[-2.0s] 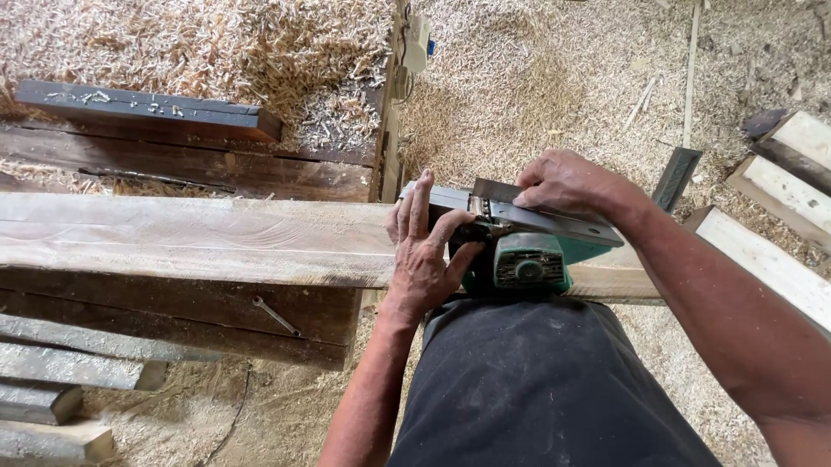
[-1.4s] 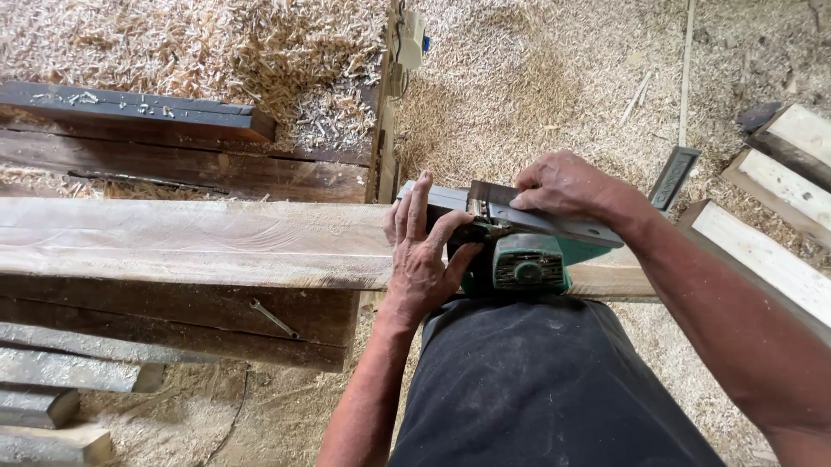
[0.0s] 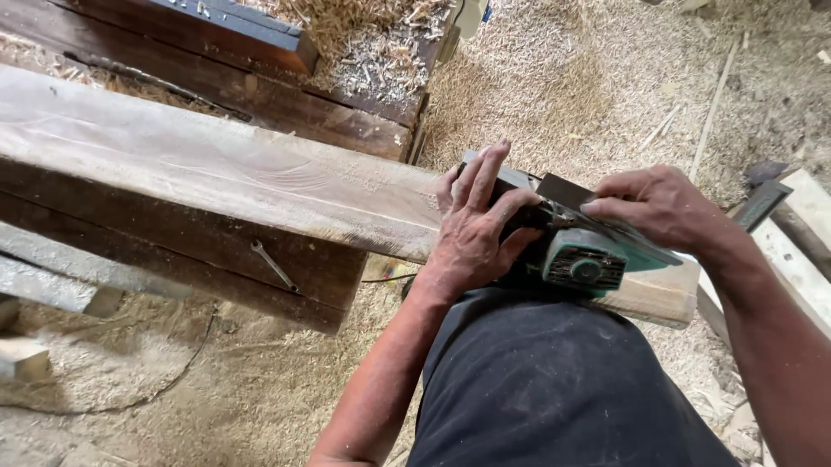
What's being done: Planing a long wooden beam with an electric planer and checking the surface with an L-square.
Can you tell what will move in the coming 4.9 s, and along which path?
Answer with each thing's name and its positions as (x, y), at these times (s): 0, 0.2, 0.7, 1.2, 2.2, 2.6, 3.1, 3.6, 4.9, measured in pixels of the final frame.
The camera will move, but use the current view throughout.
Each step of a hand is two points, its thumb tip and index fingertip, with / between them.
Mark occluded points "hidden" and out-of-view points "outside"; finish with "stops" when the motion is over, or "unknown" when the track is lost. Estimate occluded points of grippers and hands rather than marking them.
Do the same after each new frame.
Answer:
green electric planer: (569, 241) (566, 238) (571, 238) (576, 233) (589, 231) (588, 231) (587, 231) (587, 231) (562, 234)
metal L-square: (675, 236) (674, 237) (673, 231) (673, 222) (675, 207) (685, 209) (674, 211) (671, 209) (689, 211)
right hand: (592, 209)/(593, 219) (585, 208)/(592, 217) (584, 208)/(588, 211) (583, 194)/(589, 205) (582, 191)/(583, 191) (587, 191)/(585, 191) (577, 191)/(587, 193) (574, 191)/(583, 191) (641, 175)/(649, 184)

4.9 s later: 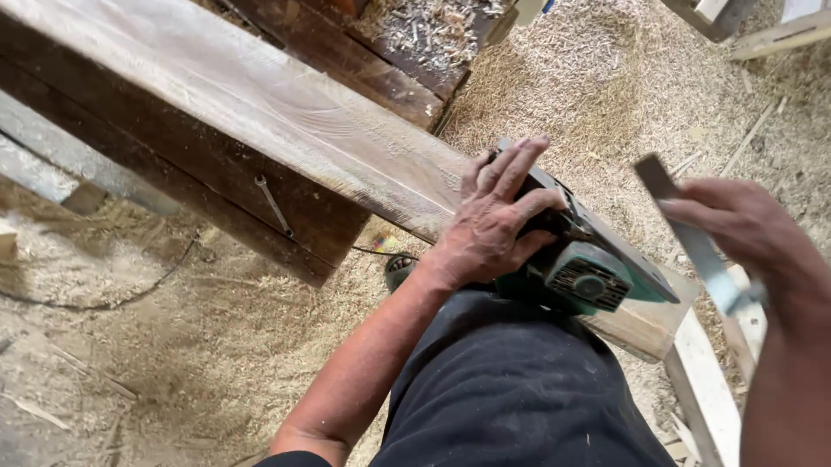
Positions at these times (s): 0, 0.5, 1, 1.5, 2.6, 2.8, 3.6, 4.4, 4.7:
green electric planer: (578, 253) (574, 250) (584, 254) (585, 246) (595, 241) (596, 236) (582, 241) stops
metal L-square: (701, 253) (687, 297) (597, 215) (592, 213) (669, 220) (659, 214) (603, 205) (599, 211) (598, 200)
left hand: (549, 236)/(559, 203) (544, 240)/(555, 205) (543, 246)/(555, 209) (544, 243)/(555, 204) (543, 242)/(552, 190) (544, 235)/(535, 160) (543, 213)/(498, 137) (546, 210)/(492, 142) (553, 215)/(492, 142)
right hand: (666, 207)/(670, 216) (639, 245)/(638, 228) (577, 212)/(554, 195) (575, 216)/(554, 199) (643, 227)/(630, 218) (621, 218)/(612, 214) (586, 213)/(570, 216) (575, 220)/(560, 215) (589, 204)/(561, 197)

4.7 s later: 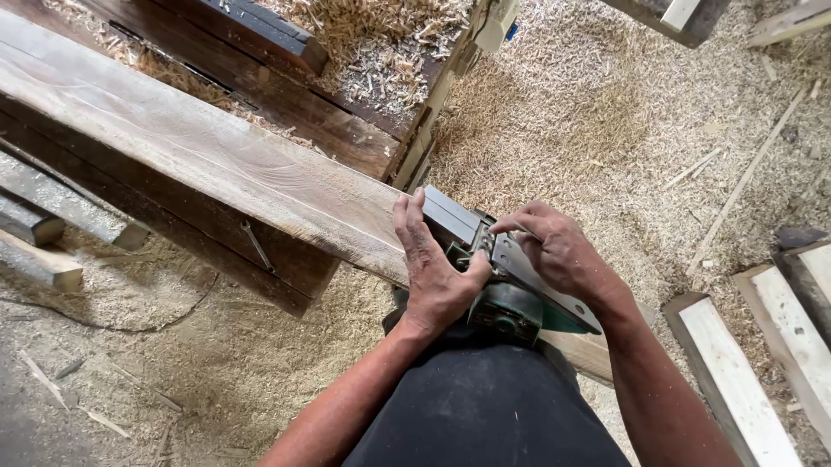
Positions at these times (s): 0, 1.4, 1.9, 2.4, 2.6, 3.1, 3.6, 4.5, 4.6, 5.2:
green electric planer: (504, 279) (465, 337) (410, 357) (391, 366) (380, 359) (365, 356) (407, 378) (347, 438) stops
metal L-square: (527, 233) (587, 283) (581, 291) (577, 296) (576, 294) (574, 294) (575, 286) (310, 120) (298, 158) (341, 238)
left hand: (476, 252)/(413, 191) (469, 277)/(463, 245) (463, 277)/(461, 246) (460, 275)/(453, 245) (459, 275)/(454, 245) (456, 277)/(453, 247) (455, 273)/(448, 247) (387, 308)/(358, 272) (317, 305)/(279, 284) (276, 318)/(266, 314)
right hand: (519, 238)/(493, 232) (518, 231)/(518, 241) (513, 235)/(518, 237) (510, 239)/(516, 238) (510, 238)/(514, 233) (506, 241)/(511, 239) (501, 238)/(506, 235) (390, 121)/(381, 130) (378, 140)/(372, 152) (393, 222)/(401, 230)

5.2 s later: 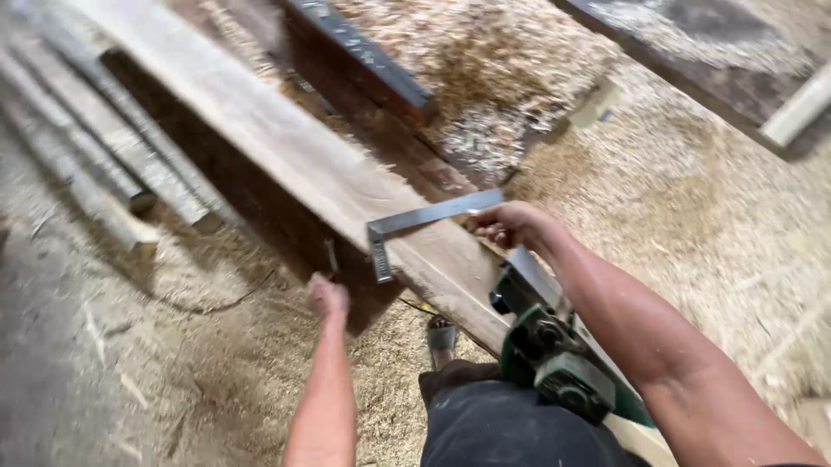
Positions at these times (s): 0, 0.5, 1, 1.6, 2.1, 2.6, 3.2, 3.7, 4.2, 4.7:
green electric planer: (561, 348) (561, 348) (667, 338) (692, 285) (686, 275) (671, 274) (667, 272) (666, 270) (661, 266) (656, 259)
metal L-square: (415, 218) (396, 202) stops
small steel wrench: (331, 257) (344, 308) (688, 272) (678, 244) (646, 247) (638, 252) (621, 260) (643, 249) (624, 263) (622, 261)
left hand: (332, 283)/(324, 278) (307, 308)/(311, 309) (535, 307)/(499, 273) (574, 294)/(510, 237) (575, 293)/(507, 236) (579, 293)/(507, 236) (577, 295)/(505, 240) (582, 303)/(518, 241) (578, 302)/(512, 236) (578, 292)/(513, 233)
right hand: (473, 211)/(479, 221) (605, 226)/(600, 252) (643, 248)/(628, 225) (619, 201)/(598, 216) (585, 193)/(569, 216) (599, 189)/(580, 212) (593, 195)/(574, 218) (602, 201)/(584, 223) (604, 202)/(588, 225) (589, 203)/(581, 220)

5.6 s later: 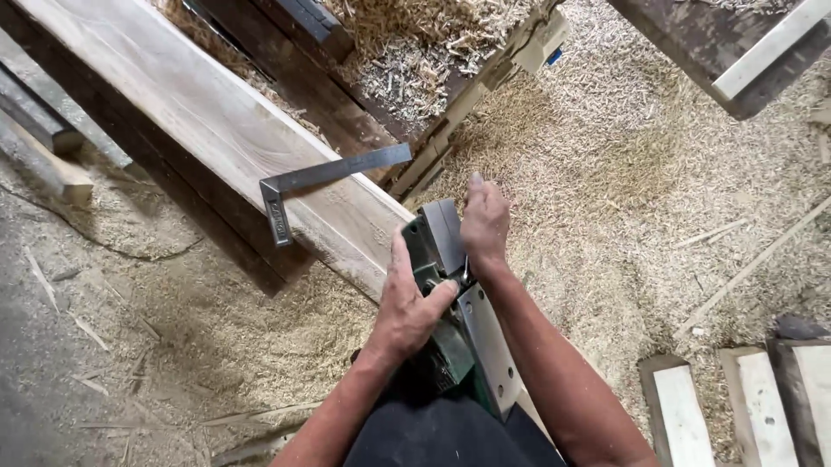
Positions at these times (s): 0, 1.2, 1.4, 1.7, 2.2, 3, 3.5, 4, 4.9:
green electric planer: (457, 309) (458, 311) (453, 322) (462, 318) (456, 315) (456, 299) (459, 293) (454, 317) (446, 293)
small steel wrench: (466, 269) (459, 276) (470, 270) (485, 261) (475, 264) (457, 267) (458, 265) hidden hidden
left hand: (451, 285)/(394, 226) (457, 288)/(399, 222) (453, 281)/(402, 227) (448, 289)/(400, 232) (454, 291)/(392, 228) (455, 280)/(403, 215) (459, 274)/(402, 208) (451, 266)/(398, 207) (443, 267)/(388, 211)
right hand: (480, 174)/(471, 206) (467, 187)/(462, 214) (419, 224)/(424, 229) (512, 179)/(494, 207) (453, 174)/(461, 206) (472, 176)/(468, 205) (464, 186)/(461, 211) (415, 265)/(428, 266) (453, 156)/(452, 191)

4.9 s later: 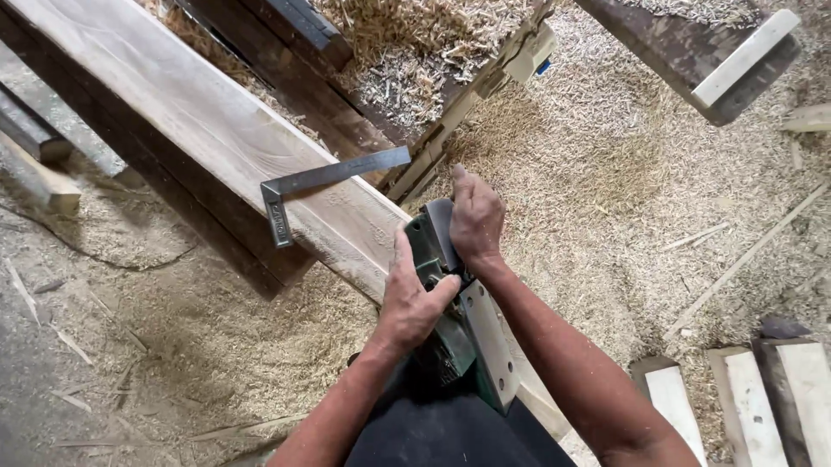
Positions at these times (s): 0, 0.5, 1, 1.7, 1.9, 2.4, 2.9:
small steel wrench: hidden hidden (505, 248) (464, 264) (468, 265) (477, 267) hidden
right hand: (464, 171)/(460, 205) (438, 205)/(437, 220) (536, 160)/(524, 192) (473, 164)/(467, 201) (448, 173)/(449, 205) (491, 179)/(482, 210) (471, 184)/(469, 213)

